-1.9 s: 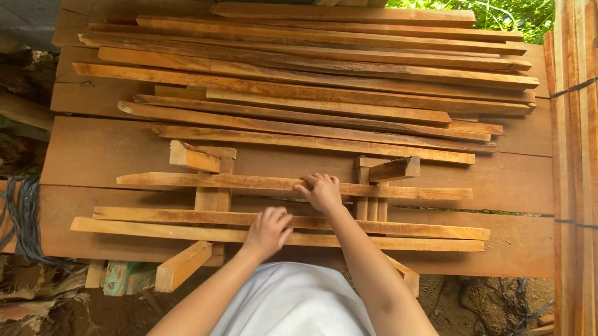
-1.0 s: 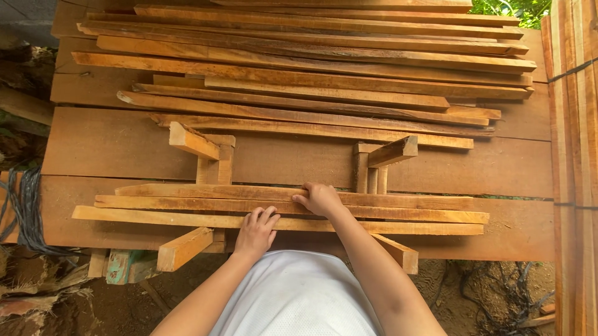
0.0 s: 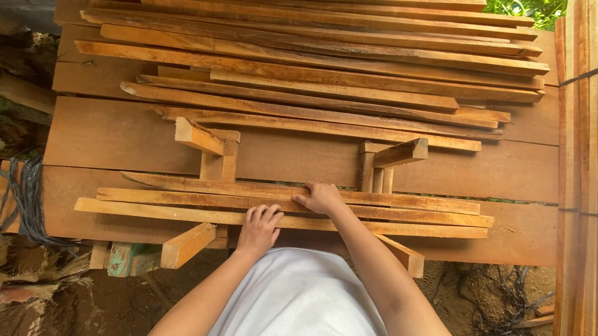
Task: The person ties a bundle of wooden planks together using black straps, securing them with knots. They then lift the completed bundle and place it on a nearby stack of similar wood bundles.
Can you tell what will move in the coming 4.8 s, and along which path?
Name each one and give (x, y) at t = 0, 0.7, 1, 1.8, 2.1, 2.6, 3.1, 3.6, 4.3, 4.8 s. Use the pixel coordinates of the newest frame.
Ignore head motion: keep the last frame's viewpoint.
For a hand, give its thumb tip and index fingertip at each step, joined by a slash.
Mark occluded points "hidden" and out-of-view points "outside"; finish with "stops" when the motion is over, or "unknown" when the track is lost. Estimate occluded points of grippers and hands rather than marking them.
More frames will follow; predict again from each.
curved wooden plank with pointed tip: (299, 193) (297, 197) (305, 179) stops
orange-brown wooden plank: (294, 206) (294, 206) (294, 206) (294, 206) (294, 206) (294, 206) (293, 210) (294, 219) (291, 224) (292, 216)
long pale wooden plank: (282, 222) (282, 222) (284, 222) (282, 188) (288, 172) (288, 168) (288, 168) (288, 168) (281, 176) (289, 194)
left hand: (277, 229)/(281, 214) (275, 229)/(280, 215) (276, 229)/(280, 214) (281, 195)/(285, 180) (281, 179)/(282, 165) (279, 199)/(277, 186) (280, 218)/(279, 204) (277, 228)/(278, 213) (279, 230)/(278, 215) (279, 203)/(278, 187)
right hand: (296, 196)/(305, 190) (295, 197)/(303, 189) (304, 215)/(311, 198) (320, 199)/(317, 184) (315, 182)/(313, 169) (307, 200)/(313, 183) (305, 211)/(313, 202) (306, 198)/(310, 194) (301, 181)/(315, 169) (302, 202)/(314, 189)

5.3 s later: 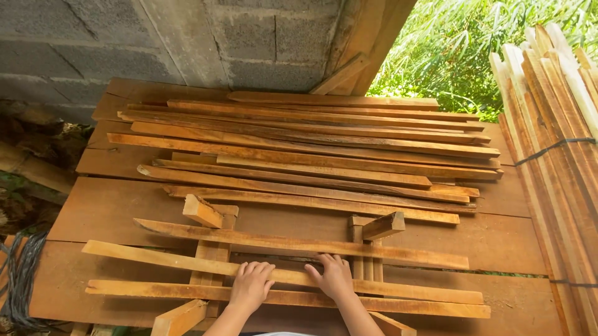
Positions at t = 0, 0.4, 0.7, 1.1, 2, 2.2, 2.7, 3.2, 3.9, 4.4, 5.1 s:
curved wooden plank with pointed tip: (301, 245) (301, 245) (301, 245) (301, 245) (291, 265) (291, 261) (299, 244) stops
left hand: (272, 282)/(272, 265) (274, 290)/(271, 272) (276, 293)/(271, 272) (278, 298)/(270, 274) (273, 299)/(279, 286) (274, 300)/(279, 285) (273, 299)/(278, 287) (272, 303)/(279, 289) (273, 300)/(280, 292) (275, 301)/(278, 291) (272, 303)/(276, 272)
right hand: (306, 266)/(317, 258) (296, 283)/(312, 280) (296, 285)/(313, 282) (303, 247)/(308, 239) (289, 271)/(305, 266) (289, 265)/(306, 261) (281, 283)/(295, 274) (287, 279)/(298, 268) (286, 284)/(293, 275) (286, 308)/(291, 272) (294, 256)/(301, 243)

